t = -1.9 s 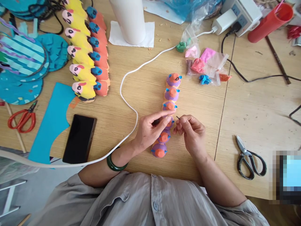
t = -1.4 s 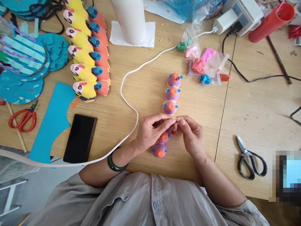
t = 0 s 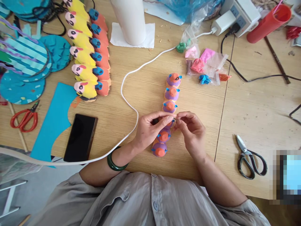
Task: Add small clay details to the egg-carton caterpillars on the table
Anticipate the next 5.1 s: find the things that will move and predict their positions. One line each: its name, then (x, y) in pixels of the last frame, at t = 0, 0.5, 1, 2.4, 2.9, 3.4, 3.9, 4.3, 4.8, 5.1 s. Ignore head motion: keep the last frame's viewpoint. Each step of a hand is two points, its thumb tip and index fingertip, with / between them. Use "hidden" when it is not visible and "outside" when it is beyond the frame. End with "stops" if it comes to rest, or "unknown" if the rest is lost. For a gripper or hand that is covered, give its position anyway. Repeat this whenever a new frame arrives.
black clay lump: (155, 121) (157, 122) (157, 123) (154, 122) (154, 124) (154, 108) (153, 95) (157, 82) (159, 81) hidden
thin black clay strip: (175, 117) (176, 121) (176, 122) (173, 120) (176, 120) (172, 106) (169, 89) (172, 78) stops
left hand: (173, 117)/(175, 117) (176, 120)/(175, 123) (176, 121)/(176, 124) (171, 117)/(174, 120) (172, 116)/(177, 116) (172, 104)/(172, 107) (169, 89)/(168, 94) (172, 78)/(171, 83) stops
right hand: (177, 120)/(177, 117) (177, 126)/(176, 122) (177, 125)/(177, 122) (177, 121)/(173, 123) (176, 122)/(175, 125) (185, 112)/(178, 117) (182, 114)/(176, 119) stops

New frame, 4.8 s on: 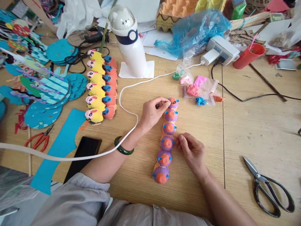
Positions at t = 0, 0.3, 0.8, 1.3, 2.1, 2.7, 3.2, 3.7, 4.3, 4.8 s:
black clay lump: (158, 105) hidden hidden hidden hidden (168, 138) (176, 146) (173, 147) (172, 147) (167, 139)
left hand: (171, 102)/(170, 106) (171, 102)/(170, 105) (170, 101)/(168, 102) (168, 102)/(168, 95) (158, 119)/(160, 112) (168, 136)/(176, 130) (175, 144)/(183, 137) (176, 147)/(176, 144) (174, 145)/(175, 142) (169, 139)/(169, 134)
right hand: (179, 136)/(175, 140) (179, 136)/(175, 141) (179, 136)/(175, 142) (179, 136)/(175, 142) (181, 135)/(175, 140) (183, 143)/(181, 137) (177, 146)/(177, 148) (174, 149)/(175, 147) (173, 149)/(174, 147) (179, 146)/(177, 145)

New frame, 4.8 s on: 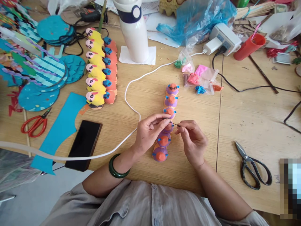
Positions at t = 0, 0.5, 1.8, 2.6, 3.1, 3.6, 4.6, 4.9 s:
black clay lump: (168, 121) (165, 116) (157, 125) (158, 126) (158, 128) stops
left hand: (171, 120)/(171, 117) (164, 114)/(166, 111) (170, 122)/(175, 117) (171, 124)/(176, 121) (173, 125)/(176, 125) (173, 122)/(175, 125) (174, 125)/(175, 127) (173, 125)/(175, 127)
right hand: (180, 128)/(178, 127) (180, 124)/(180, 125) (178, 125)/(177, 126) (180, 123)/(176, 127) (177, 125)/(171, 132) (175, 125)/(172, 130) stops

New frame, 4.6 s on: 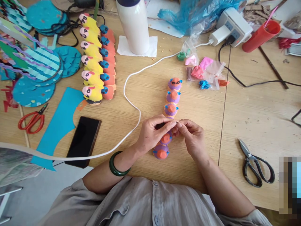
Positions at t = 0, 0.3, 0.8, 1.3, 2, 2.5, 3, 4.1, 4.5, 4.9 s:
left hand: (176, 122)/(177, 125) (175, 122)/(178, 124) (176, 122)/(177, 124) (173, 119)/(175, 127) (174, 119)/(178, 124) (173, 118)/(177, 124) (174, 121)/(178, 122) (171, 118)/(176, 119) (172, 119)/(176, 118) (178, 126)/(180, 123)
right hand: (176, 123)/(175, 129) (176, 123)/(175, 129) (175, 124)/(174, 130) (179, 124)/(182, 114) (185, 119)/(180, 133) (189, 118)/(181, 128) (188, 118)/(179, 132) (183, 120)/(180, 128) (182, 120)/(180, 127) (181, 121)/(180, 132)

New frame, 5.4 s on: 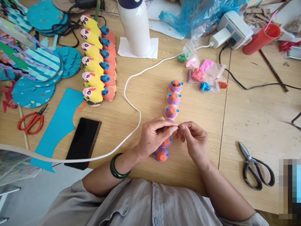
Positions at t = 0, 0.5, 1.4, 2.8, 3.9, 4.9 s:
thin black clay strip: (179, 127) (182, 125) (178, 125) (180, 126) (175, 121) (178, 125)
left hand: (177, 127)/(179, 126) (172, 121)/(176, 122) (177, 128)/(181, 124) (177, 128)/(178, 127) (175, 123)/(174, 124) (176, 126)/(176, 126)
right hand: (180, 124)/(178, 131) (184, 122)/(182, 127) (183, 124)/(178, 133) (184, 124)/(178, 133) (181, 132)/(177, 119) (183, 126)/(178, 120)

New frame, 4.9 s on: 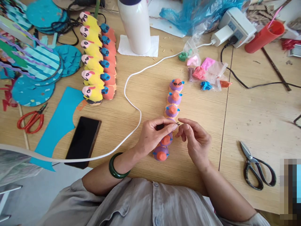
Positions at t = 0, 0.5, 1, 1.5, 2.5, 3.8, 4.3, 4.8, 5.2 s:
black clay lump: (159, 127) (161, 129) (156, 126) (155, 122) (155, 121) (156, 120) (156, 120) (157, 102) (158, 93)
thin black clay strip: (178, 124) (179, 128) (184, 107) (180, 94) (176, 84) (175, 86) stops
left hand: (177, 125)/(177, 125) (181, 128)/(180, 129) (173, 118)/(178, 121) (170, 112)/(174, 117) (168, 113)/(174, 117) (169, 113)/(173, 117) (168, 113)/(173, 118) (168, 96)/(172, 94) (167, 88)/(172, 87)
right hand: (184, 125)/(179, 119) (179, 126)/(179, 126) (184, 106)/(184, 109) (180, 94)/(181, 96) (175, 86)/(177, 86) (177, 87)/(175, 86) (182, 89)/(178, 89) (183, 88)/(178, 90) (179, 88)/(178, 90)

